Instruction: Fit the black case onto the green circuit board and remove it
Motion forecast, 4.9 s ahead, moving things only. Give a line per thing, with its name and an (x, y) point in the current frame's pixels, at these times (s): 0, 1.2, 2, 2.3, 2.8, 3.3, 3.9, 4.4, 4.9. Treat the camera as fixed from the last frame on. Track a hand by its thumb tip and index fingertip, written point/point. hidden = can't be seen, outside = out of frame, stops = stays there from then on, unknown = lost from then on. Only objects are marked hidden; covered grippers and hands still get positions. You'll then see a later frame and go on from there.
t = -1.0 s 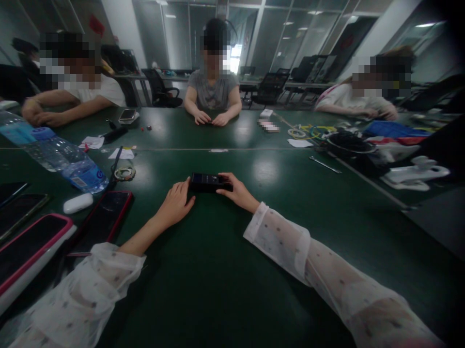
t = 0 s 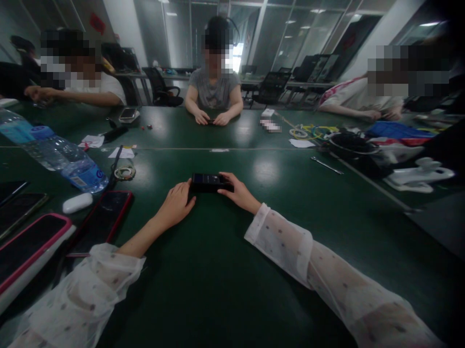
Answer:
black plastic case: (212, 183) (213, 181) (233, 166) (233, 171) (235, 172) (234, 172) (231, 166) (213, 175) (211, 178)
right hand: (219, 191)/(219, 174) (219, 192)/(220, 175) (234, 176)/(244, 166) (234, 179)/(243, 170) (235, 179)/(246, 169) (235, 179)/(244, 169) (233, 176)/(242, 164) (222, 184)/(224, 167) (219, 186)/(219, 169)

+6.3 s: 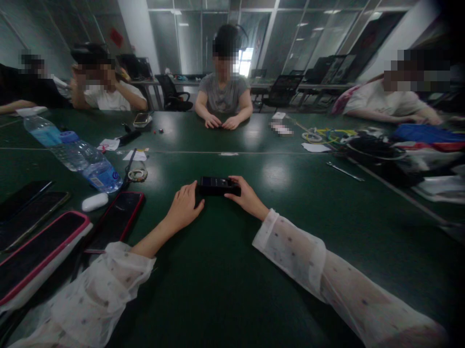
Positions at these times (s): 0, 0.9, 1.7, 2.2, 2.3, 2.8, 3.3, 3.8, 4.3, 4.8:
black plastic case: (220, 187) (221, 186) (221, 186) (220, 186) (220, 186) (220, 186) (220, 187) (220, 186) (231, 171) (241, 176)
right hand: (226, 194)/(228, 178) (226, 195)/(227, 176) (226, 194)/(227, 175) (227, 194)/(226, 177) (227, 194)/(226, 178) (226, 195)/(227, 178) (226, 194)/(228, 180) (226, 194)/(228, 179) (233, 184)/(242, 170) (244, 184)/(253, 173)

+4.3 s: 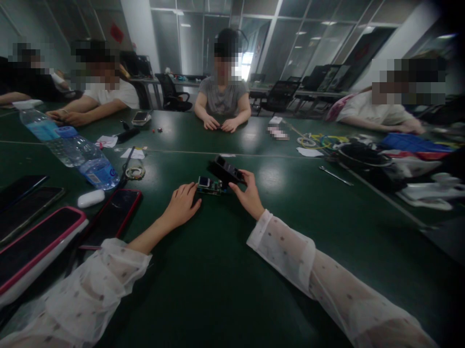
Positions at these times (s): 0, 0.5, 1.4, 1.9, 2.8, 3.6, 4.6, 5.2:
black plastic case: (229, 172) (238, 177) (238, 178) (228, 173) (216, 186) stops
right hand: (230, 184)/(239, 171) (241, 185)/(250, 175) (239, 183)/(247, 175) (231, 185)/(240, 170) (222, 195)/(224, 180) stops

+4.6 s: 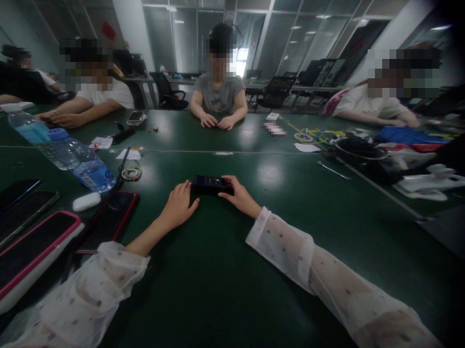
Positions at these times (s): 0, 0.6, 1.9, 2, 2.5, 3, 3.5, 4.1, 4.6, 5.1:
black plastic case: (214, 185) (214, 185) (237, 175) (236, 175) (235, 175) (230, 168) (220, 175) (214, 182) (213, 186) (213, 186)
right hand: (220, 194)/(221, 178) (220, 194)/(221, 176) (237, 181)/(251, 170) (237, 181)/(251, 170) (237, 182)/(245, 172) (233, 179)/(242, 167) (225, 184)/(230, 170) (221, 189)/(224, 174) (219, 196)/(217, 178) (220, 194)/(219, 177)

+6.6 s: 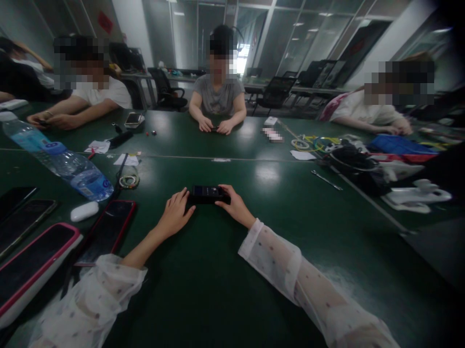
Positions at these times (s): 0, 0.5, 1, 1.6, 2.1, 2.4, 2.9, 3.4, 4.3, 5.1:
black plastic case: (211, 194) (210, 191) (211, 189) (210, 190) (211, 191) (210, 190) (210, 190) (212, 190) (235, 186) (235, 185)
right hand: (216, 202)/(218, 186) (215, 198)/(218, 183) (216, 199)/(218, 183) (216, 199)/(218, 181) (216, 199)/(217, 183) (216, 199)/(217, 183) (216, 198)/(218, 182) (216, 198)/(219, 183) (236, 193)/(244, 184) (236, 192)/(244, 183)

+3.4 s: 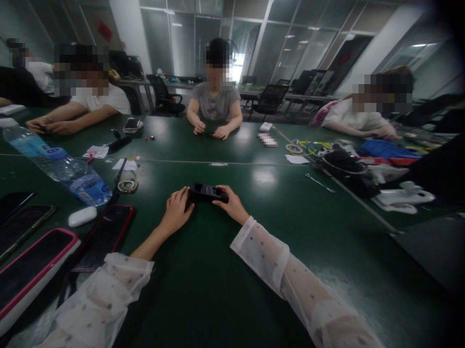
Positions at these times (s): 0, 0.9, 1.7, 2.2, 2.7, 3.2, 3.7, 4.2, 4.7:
black plastic case: (210, 193) (232, 189) (232, 188) (231, 187) (231, 188) (230, 183) (211, 188) (208, 194) (208, 195)
right hand: (213, 201)/(216, 186) (233, 195)/(241, 187) (233, 195)/(240, 186) (233, 195)/(240, 185) (233, 195)/(240, 184) (231, 191)/(241, 181) (216, 197)/(220, 183) (213, 202)/(217, 189) (213, 203)/(217, 189)

